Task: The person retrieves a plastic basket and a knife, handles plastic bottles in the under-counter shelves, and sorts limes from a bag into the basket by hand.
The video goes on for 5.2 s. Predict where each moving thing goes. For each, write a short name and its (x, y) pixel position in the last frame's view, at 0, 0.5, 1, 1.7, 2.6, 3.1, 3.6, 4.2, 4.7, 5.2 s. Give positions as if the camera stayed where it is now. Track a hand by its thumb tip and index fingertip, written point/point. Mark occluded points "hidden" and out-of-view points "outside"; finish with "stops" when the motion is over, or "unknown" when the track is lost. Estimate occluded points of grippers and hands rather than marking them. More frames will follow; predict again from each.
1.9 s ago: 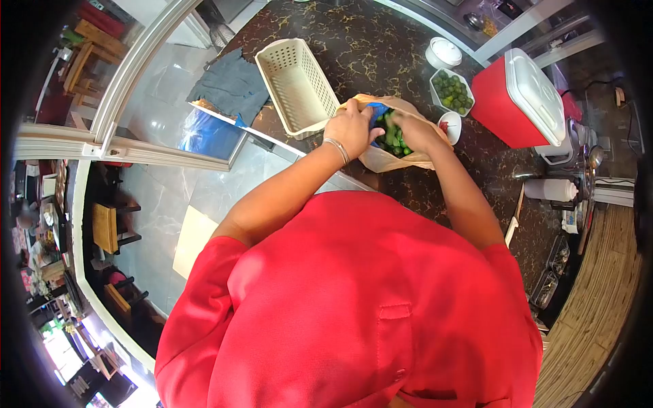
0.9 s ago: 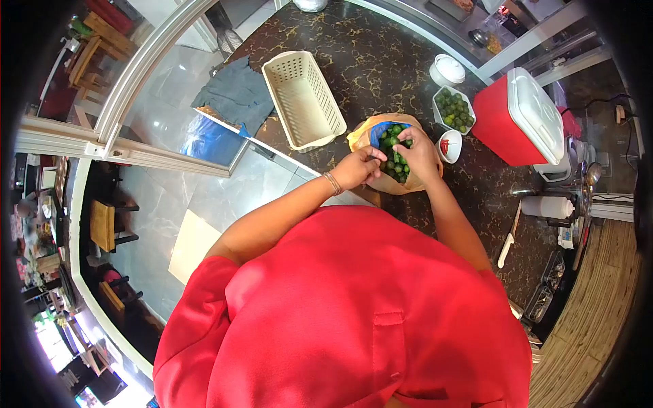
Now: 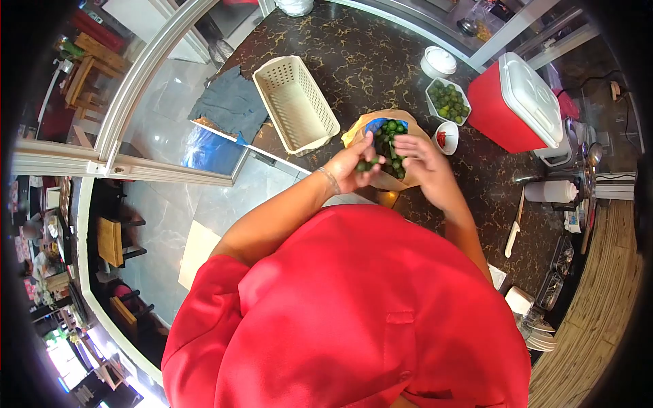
pair of dark green limes: (365, 164) hidden hidden hidden hidden hidden hidden (257, 273) (262, 281) (245, 279)
left hand: (368, 133)/(379, 153) (310, 217)/(314, 216) (276, 217)/(276, 221) (264, 249)/(261, 243) (234, 261)/(243, 265) (241, 272)/(250, 274) (255, 267)/(264, 267) (267, 266)/(273, 268) (272, 273)/(278, 281) (255, 270)/(260, 284)
right hand: (407, 159)/(399, 141) (403, 202)/(396, 205) (303, 204)/(306, 199) (292, 243)/(279, 244) (275, 263)/(278, 257) (282, 261)/(271, 257) (282, 258)/(270, 255) (282, 262)/(272, 256) (290, 261)/(278, 257) (280, 259)/(271, 255)

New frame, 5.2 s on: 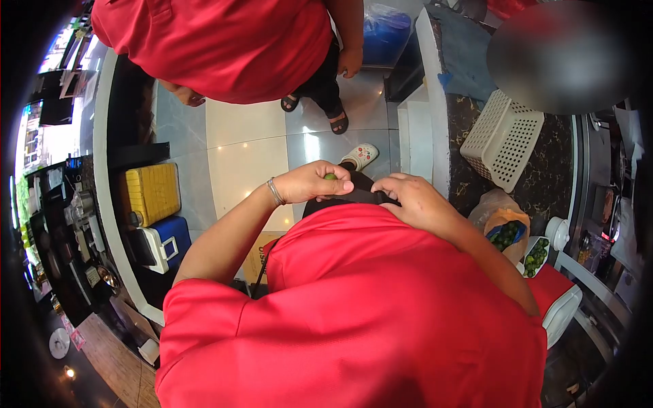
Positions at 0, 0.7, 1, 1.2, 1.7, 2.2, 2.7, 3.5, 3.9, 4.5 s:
pair of dark green limes: (331, 176) hidden hidden hidden hidden hidden (391, 141) hidden hidden (340, 196)
left hand: (354, 186)/(336, 197) (338, 175)/(337, 188) (352, 180)/(353, 188) (338, 193)/(334, 196) (371, 181)/(360, 185) (416, 144)/(407, 147) (408, 158)/(387, 159) (386, 179)/(377, 183) (383, 194)/(363, 197) (362, 203)/(348, 210)
right hand: (384, 207)/(378, 192) (392, 199)/(382, 191) (392, 193)/(385, 184) (397, 193)/(390, 185) (406, 190)/(398, 182) (414, 184)/(410, 175) (424, 197)/(423, 180) (428, 200)/(425, 196) (451, 255)/(446, 246) (439, 266)/(440, 260)

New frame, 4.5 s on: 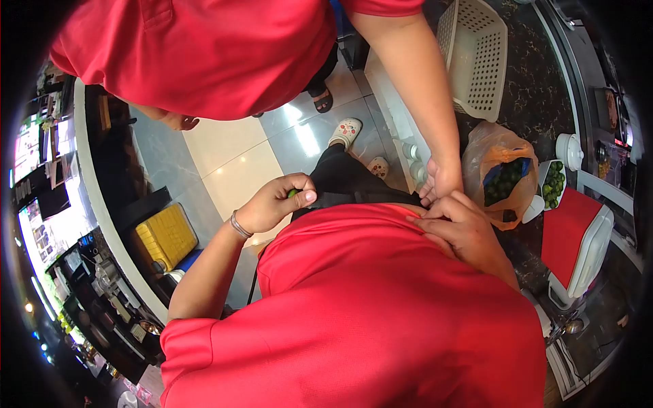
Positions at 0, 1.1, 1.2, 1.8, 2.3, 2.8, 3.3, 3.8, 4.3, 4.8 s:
left hand: (317, 192)/(308, 203) (350, 157)/(361, 157) (349, 165)/(362, 159) (349, 156)/(353, 147) (348, 170)/(355, 167) (353, 158)/(345, 164) (361, 155)/(352, 155) (345, 151)/(338, 152) (375, 156)/(380, 152) (378, 152)/(379, 144)
right hand: (425, 235)/(423, 228) (391, 120)/(384, 127) (392, 108)/(391, 113) (436, 181)/(428, 176) (457, 202)/(448, 191) (447, 192)/(437, 181) unknown

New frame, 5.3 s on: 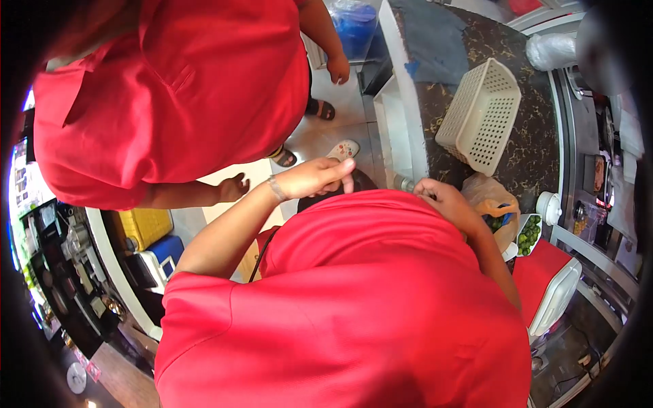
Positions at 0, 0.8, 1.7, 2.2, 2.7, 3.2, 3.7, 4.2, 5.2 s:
orange plastic bag of limes with blue liner: (492, 209) (492, 209) (492, 209) (492, 209) (492, 231) (513, 232) (500, 222) (490, 228) (476, 211)
left hand: (353, 164)/(346, 193) (356, 185)/(352, 202) (336, 189)/(326, 192) (442, 144)/(424, 144) (514, 230)/(510, 226) (553, 211)/(546, 212) (523, 235)/(524, 232) (499, 230)/(507, 203) (469, 196)/(486, 182)
right hand: (419, 196)/(419, 197) (387, 223)/(389, 213) (432, 206)/(430, 207) (453, 216)/(449, 216) (501, 233)/(504, 226) (521, 263)/(518, 259) (503, 201)/(500, 199) (503, 217)/(502, 213) (473, 225)/(485, 210)

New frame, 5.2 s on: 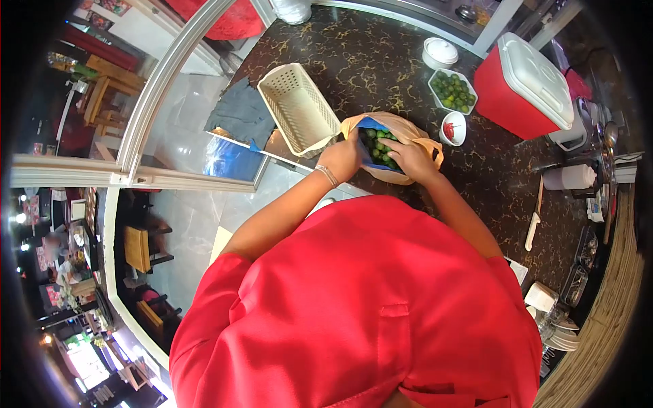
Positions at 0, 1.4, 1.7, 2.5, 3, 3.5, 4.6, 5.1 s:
orange plastic bag of limes with blue liner: (388, 147) (396, 145) (395, 146) (393, 135) (395, 135) (397, 142) stops
left hand: (354, 156)/(353, 131) (367, 153)/(365, 119) (360, 158)/(361, 123) (364, 146)/(359, 107) (363, 144)/(356, 115) (368, 147)/(363, 117) (346, 126)/(364, 128) (349, 148)/(365, 129)
right hand: (391, 159)/(382, 141) (397, 136)/(392, 128) (405, 145)/(399, 135) (428, 128)/(428, 123) (432, 123)/(426, 115) (466, 135)/(470, 122) (392, 122)/(387, 110) (403, 124)/(407, 121)

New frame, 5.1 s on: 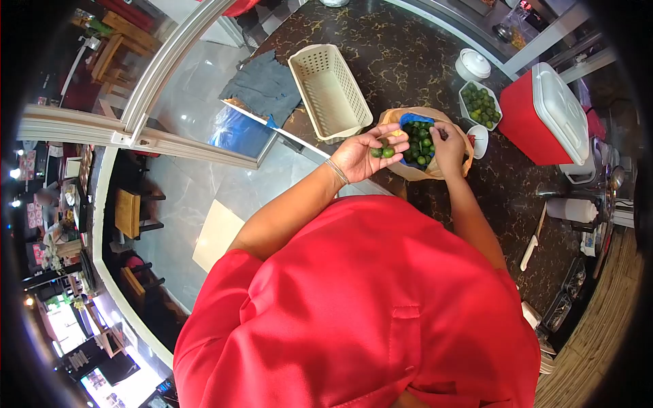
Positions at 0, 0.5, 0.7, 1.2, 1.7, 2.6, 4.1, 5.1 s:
pair of dark green limes: (383, 152) (391, 152) (390, 144) (381, 139) (338, 119) hidden hidden hidden
bright green lime: hidden hidden hidden (405, 134) (357, 110) (340, 74) stops
left hand: (381, 142)/(399, 126) (397, 159)/(408, 144) (395, 148)/(404, 133) (379, 130)/(396, 129) (336, 125)/(341, 110) (411, 149)/(425, 137) (393, 186)/(398, 179) (377, 190)/(397, 192)
right hand: (432, 128)/(435, 126) (436, 142)/(433, 144) (421, 147)/(414, 152) (403, 140)/(397, 137) (354, 116)/(360, 108) (486, 175)/(487, 172) (416, 179)/(426, 171) (434, 176)/(429, 173)

